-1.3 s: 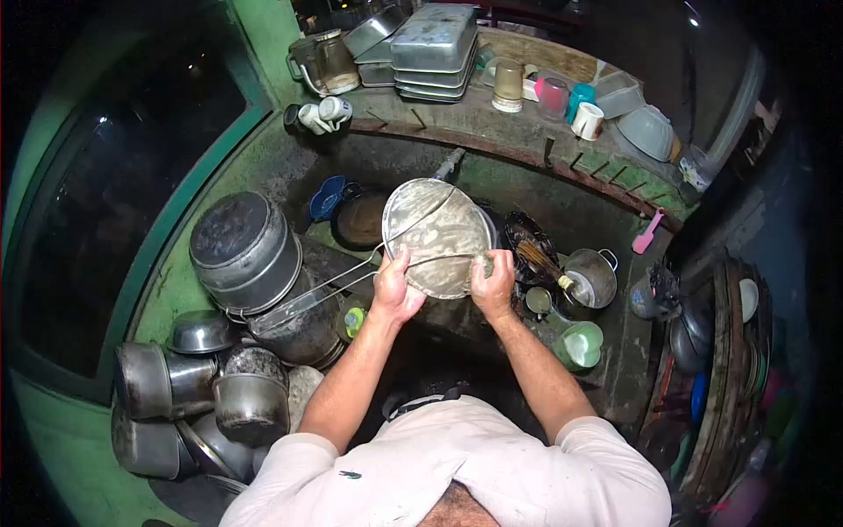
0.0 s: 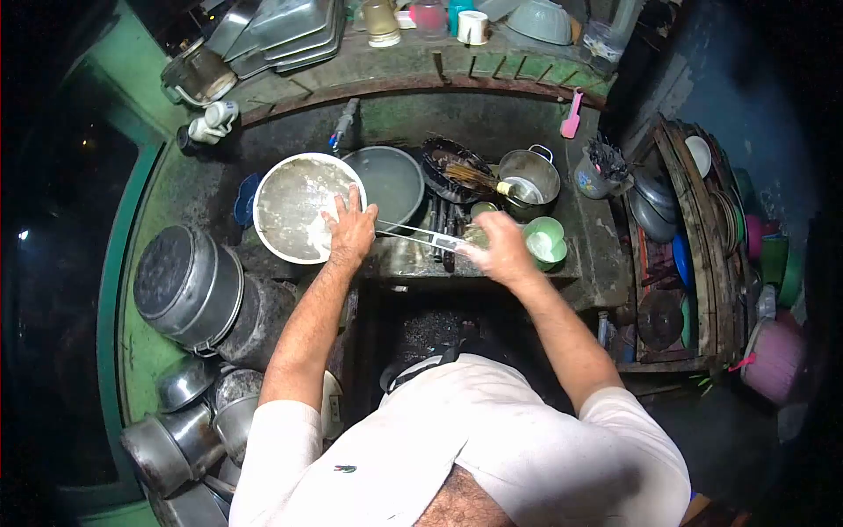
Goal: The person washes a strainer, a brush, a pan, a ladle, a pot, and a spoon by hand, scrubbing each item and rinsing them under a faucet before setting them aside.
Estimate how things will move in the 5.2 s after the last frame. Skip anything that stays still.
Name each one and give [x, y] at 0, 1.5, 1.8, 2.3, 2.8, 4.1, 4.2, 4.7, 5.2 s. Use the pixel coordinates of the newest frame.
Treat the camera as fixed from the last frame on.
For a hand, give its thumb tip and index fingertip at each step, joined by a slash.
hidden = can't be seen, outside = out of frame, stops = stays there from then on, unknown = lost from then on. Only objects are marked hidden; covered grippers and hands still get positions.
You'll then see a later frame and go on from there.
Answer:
long-handled mesh strainer: [311, 208] [453, 152] [468, 165] [468, 165] [468, 165] [468, 165] [470, 168] [469, 141] [276, 216]
small soapy scrubbing pad: [476, 238] [529, 218] [534, 208] hidden hidden hidden hidden hidden hidden
left hand: [366, 221]/[369, 213] [487, 200]/[500, 187] [462, 226]/[468, 208] [361, 242]/[362, 237] [345, 186]/[346, 187] [379, 213]/[383, 215] [375, 209]/[370, 203] [374, 199]/[377, 200] [302, 214]/[297, 215]
right hand: [464, 246]/[478, 222] [524, 229]/[526, 222] [521, 208]/[530, 206] [519, 205]/[523, 206] [420, 181]/[420, 188] [487, 172]/[500, 170] [499, 190]/[511, 191] [493, 175]/[502, 176] [340, 218]/[338, 221]

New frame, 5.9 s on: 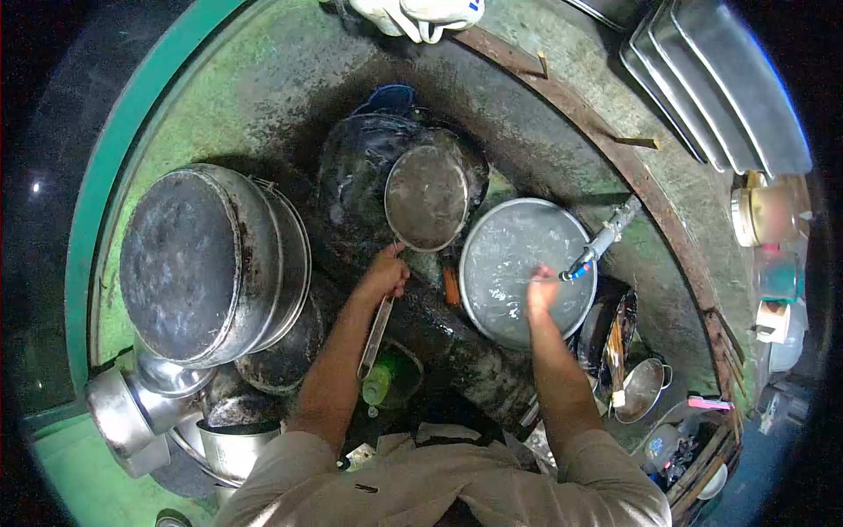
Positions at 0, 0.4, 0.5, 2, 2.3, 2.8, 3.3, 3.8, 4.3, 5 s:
long-handled mesh strainer: [425, 200] [433, 207] [419, 192] [526, 265] [529, 265] [490, 239] [384, 233] [554, 299] [539, 281] [574, 362]
left hand: [402, 264]/[404, 245] [395, 263]/[390, 237] [393, 256]/[381, 228] [497, 304]/[499, 313] [524, 308]/[533, 314] [496, 269]/[469, 225] [405, 280]/[375, 254] [511, 268]/[518, 267] [573, 260]/[561, 235] [544, 273]/[546, 272]
right hand: [537, 266]/[534, 268] [496, 218]/[479, 214] [523, 247]/[515, 242] [535, 297]/[546, 291] [520, 339]/[541, 325] [538, 380]/[541, 372] [478, 283]/[495, 280] [603, 420]/[600, 428] [570, 403]/[585, 402] [586, 491]/[590, 497]

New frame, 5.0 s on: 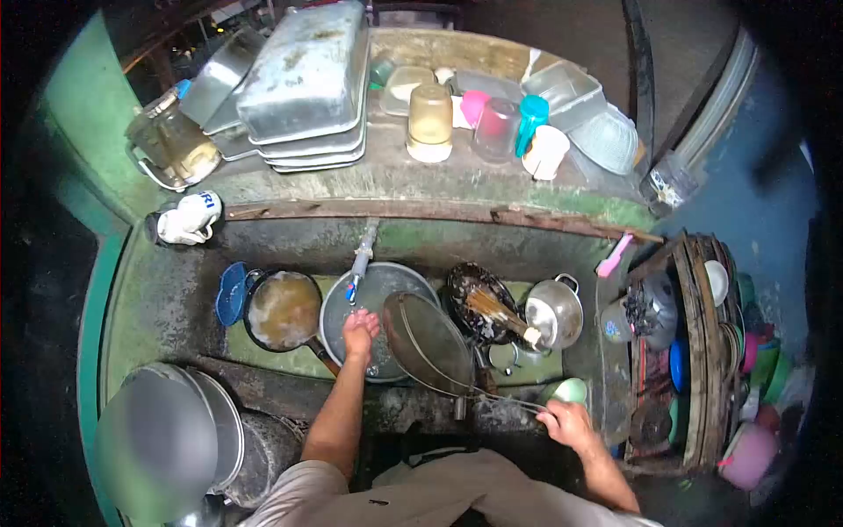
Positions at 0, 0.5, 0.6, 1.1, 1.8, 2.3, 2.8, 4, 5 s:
long-handled mesh strainer: [429, 345] [486, 5] outside [387, 141] [383, 162] stops
bamboo stick brush: [501, 314] [501, 314] [501, 314] [501, 314] [496, 308] [449, 314] [300, 365] [311, 333] [395, 349]
left hand: [361, 312]/[366, 310] [362, 359]/[377, 357] [358, 366]/[374, 364] [344, 380]/[358, 378] [357, 367]/[369, 367] [349, 378]/[362, 376] [293, 348]/[292, 349] [317, 349]/[284, 325] [357, 309]/[362, 305]
right hand: [540, 417]/[553, 417] [483, 217]/[480, 226] [443, 155]/[442, 151] [386, 135]/[397, 126] [516, 331]/[522, 320] [457, 351]/[465, 340] [415, 322]/[413, 325] [375, 319]/[370, 323] [379, 336]/[377, 345]

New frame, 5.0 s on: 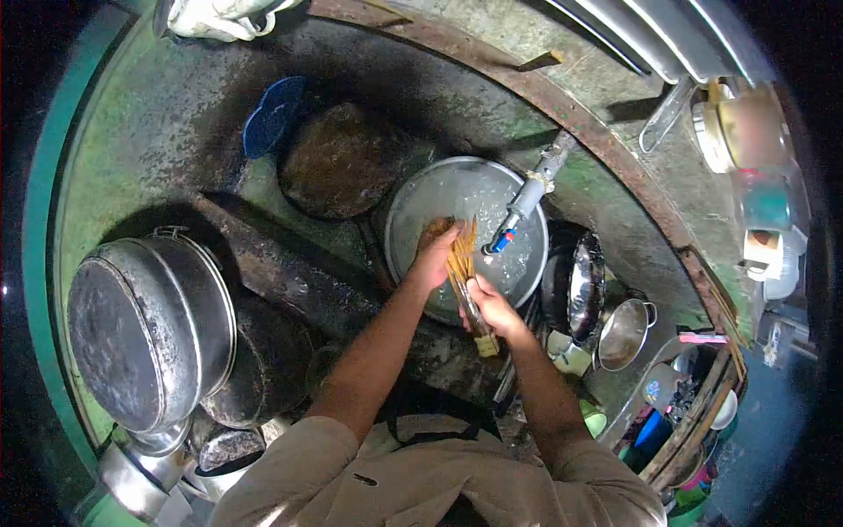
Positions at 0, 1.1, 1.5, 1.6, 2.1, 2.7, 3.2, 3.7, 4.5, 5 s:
bamboo stick brush: [468, 283] [490, 311] outside outside [457, 24] stops
blackened round metal pan: [573, 281] [573, 281] [573, 281] [573, 281] [573, 281] [503, 295] [308, 200] [301, 187] [315, 185] [333, 160]
left hand: [460, 227]/[464, 217] [376, 213]/[380, 202] [340, 223]/[354, 200] [348, 234]/[360, 212] [365, 261]/[373, 243] [480, 331]/[469, 310] [294, 253]/[246, 214] [280, 225]/[249, 186] [312, 234]/[350, 219] [299, 226]/[331, 171]
right hand: [471, 276]/[459, 282] [534, 375]/[552, 351] [615, 58]/[636, 3] [587, 25]/outside [573, 342]/[589, 331] [534, 389]/[533, 380] [489, 237]/[485, 236] [469, 232]/[469, 228] [471, 233]/[462, 229] [502, 281]/[497, 275]

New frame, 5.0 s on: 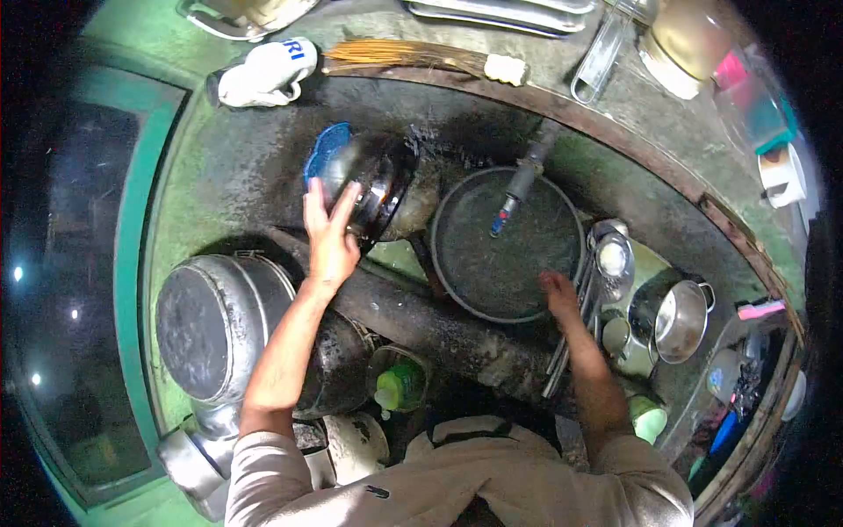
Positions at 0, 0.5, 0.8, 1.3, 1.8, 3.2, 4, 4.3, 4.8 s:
blackened round metal pan: [367, 184] [485, 236] [501, 244] [518, 247] [574, 264] [513, 239] [432, 352] [225, 483] [204, 410]
left hand: [342, 233]/[356, 188] [460, 267]/[442, 219] [464, 259]/[459, 224] [497, 256]/[491, 248] [535, 283]/[542, 276] [489, 221]/[488, 206] [355, 439]/[362, 416] outside/[243, 520] [198, 449]/[201, 444]
right hand: [542, 276]/[538, 272] [527, 239]/[540, 235] [524, 254]/[534, 244] [546, 250]/[555, 253] [553, 277]/[560, 285] [563, 259]/[553, 266] [550, 380]/[519, 380] [570, 414]/[546, 415] [602, 428]/[581, 429]

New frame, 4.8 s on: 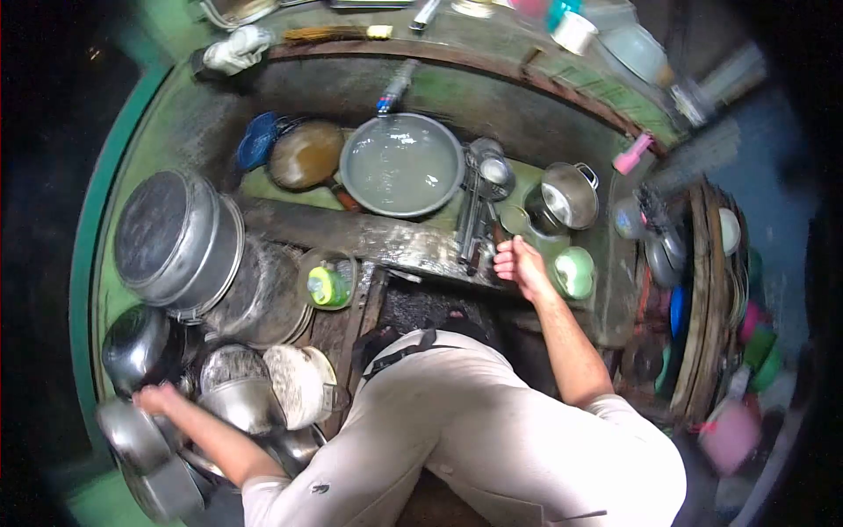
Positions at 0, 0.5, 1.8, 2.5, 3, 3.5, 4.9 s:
blackened round metal pan: [144, 350] [151, 349] [142, 333] [142, 333] [142, 333] [142, 333] hidden
metal ladle with brown grip: [474, 211] [474, 211] [463, 186] [429, 178] [298, 167] [330, 168] [364, 174]
left hand: [136, 393]/[139, 389] [141, 391]/[141, 414] [382, 168]/[375, 167] [387, 154]/[376, 144] [240, 142]/[211, 133] [278, 146]/[256, 136] [288, 149]/[301, 150]
right hand: [518, 237]/[502, 250] [534, 233]/[529, 238] [498, 205]/[492, 186] [445, 175]/[452, 170] [382, 146]/[387, 143] [367, 148]/[372, 142] [369, 151]/[373, 146]

